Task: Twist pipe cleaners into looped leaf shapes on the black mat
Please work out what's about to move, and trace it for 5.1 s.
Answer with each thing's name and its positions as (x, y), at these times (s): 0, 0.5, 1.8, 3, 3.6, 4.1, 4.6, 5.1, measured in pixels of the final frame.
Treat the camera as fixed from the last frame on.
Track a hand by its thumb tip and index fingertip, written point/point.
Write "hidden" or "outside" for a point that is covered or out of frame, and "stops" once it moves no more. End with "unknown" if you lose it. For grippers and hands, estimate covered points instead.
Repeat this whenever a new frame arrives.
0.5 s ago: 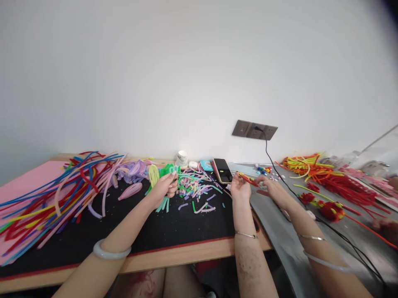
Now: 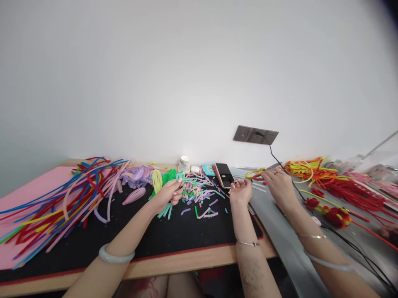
bunch of mint-green pipe cleaners: (172, 197) (178, 204) (176, 207) (177, 207) (177, 207) (178, 206) (177, 189) (145, 179)
single mint-green pipe cleaner: hidden (174, 179) (174, 179) (174, 179) (174, 179) (174, 179) (174, 179) (156, 195)
left hand: (183, 178)/(180, 188) (189, 186)/(184, 202) (191, 191)/(189, 204) (194, 200)/(185, 205) (194, 195)/(188, 204) (194, 192)/(189, 199) (185, 182)/(180, 188) (151, 163)/(149, 173)

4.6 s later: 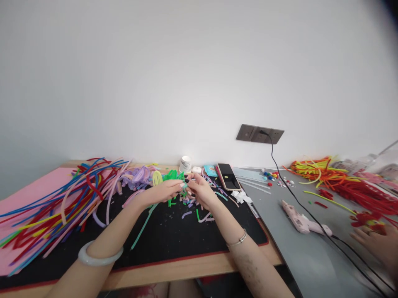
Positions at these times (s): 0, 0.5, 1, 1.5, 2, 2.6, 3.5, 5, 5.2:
bunch of mint-green pipe cleaners: (177, 192) (144, 181) (151, 182) (155, 183) (159, 184) (172, 185) (172, 186) (178, 185) (180, 186)
single mint-green pipe cleaner: (151, 212) (156, 197) (206, 150) (186, 175) (184, 176) (183, 179) (180, 179) hidden hidden
left hand: (186, 184)/(180, 191) (151, 165)/(149, 175) (157, 165)/(159, 172) (161, 166)/(163, 170) (168, 171)/(168, 177) (179, 183)/(184, 182) (178, 183)/(184, 178) (176, 190)/(175, 195) (176, 193)/(176, 198)
right hand: (187, 180)/(190, 178) (154, 203)/(152, 205) (209, 160)/(204, 153) (191, 179)/(184, 176) (189, 180)/(182, 177) (187, 183)/(184, 186) (187, 184)/(183, 182) (196, 173)/(193, 171) (197, 173)/(193, 171)

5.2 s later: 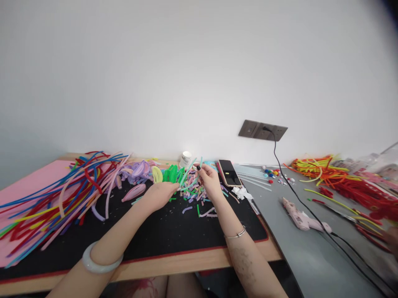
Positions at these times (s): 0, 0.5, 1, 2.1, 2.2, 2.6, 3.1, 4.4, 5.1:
bunch of mint-green pipe cleaners: (180, 181) (183, 186) stops
right hand: (198, 168)/(195, 166) (194, 173)/(197, 177) (201, 167)/(206, 174) (200, 168)/(203, 173) (200, 168)/(203, 172) (200, 168)/(204, 173) stops

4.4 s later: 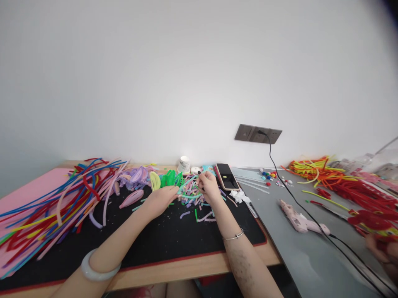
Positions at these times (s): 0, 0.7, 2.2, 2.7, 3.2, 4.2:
bunch of mint-green pipe cleaners: (181, 191) (181, 193) (178, 179) (177, 181) (178, 182) (179, 193)
left hand: (179, 194)/(175, 197) (179, 193)/(174, 196) (171, 185)/(168, 185) (171, 185)/(169, 184) (173, 186)/(173, 184) (181, 195)/(174, 195)
right hand: (199, 172)/(203, 177) (197, 173)/(203, 179) (206, 177)/(205, 170) (202, 175)/(202, 169) (196, 175)/(197, 173) (183, 181)/(185, 190)

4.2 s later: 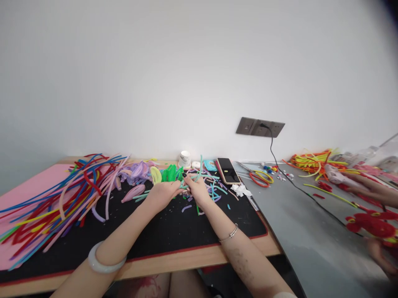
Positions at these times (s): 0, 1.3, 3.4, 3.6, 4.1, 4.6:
bunch of mint-green pipe cleaners: (180, 187) (184, 185) (178, 179) (176, 180) (181, 174) (185, 186)
left hand: (183, 189)/(176, 190) (182, 190)/(178, 195) (169, 183)/(166, 186) (165, 184)/(163, 188) (178, 176)/(176, 185) (188, 184)/(186, 192)
right hand: (184, 176)/(186, 184) (201, 164)/(197, 172) (204, 167)/(206, 171) (204, 168)/(206, 173) (207, 173)/(204, 166) (191, 181)/(193, 181)

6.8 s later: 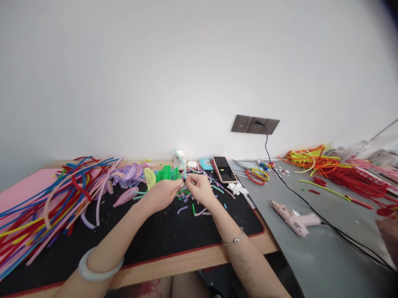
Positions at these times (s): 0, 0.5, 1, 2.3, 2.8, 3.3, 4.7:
bunch of mint-green pipe cleaners: (183, 179) (163, 181) (177, 182) (178, 191) (180, 196) (180, 194) (172, 192)
left hand: (180, 186)/(177, 193) (169, 166)/(172, 170) (177, 171)/(182, 171) (179, 181)/(180, 183) (182, 188)/(181, 196) (180, 185)/(183, 181) (175, 179)/(173, 177)
right hand: (188, 182)/(191, 189) (196, 172)/(196, 167) (179, 186)/(179, 188) (180, 184)/(184, 187) (180, 186)/(178, 183) (185, 185)/(178, 183) (182, 192)/(182, 191)

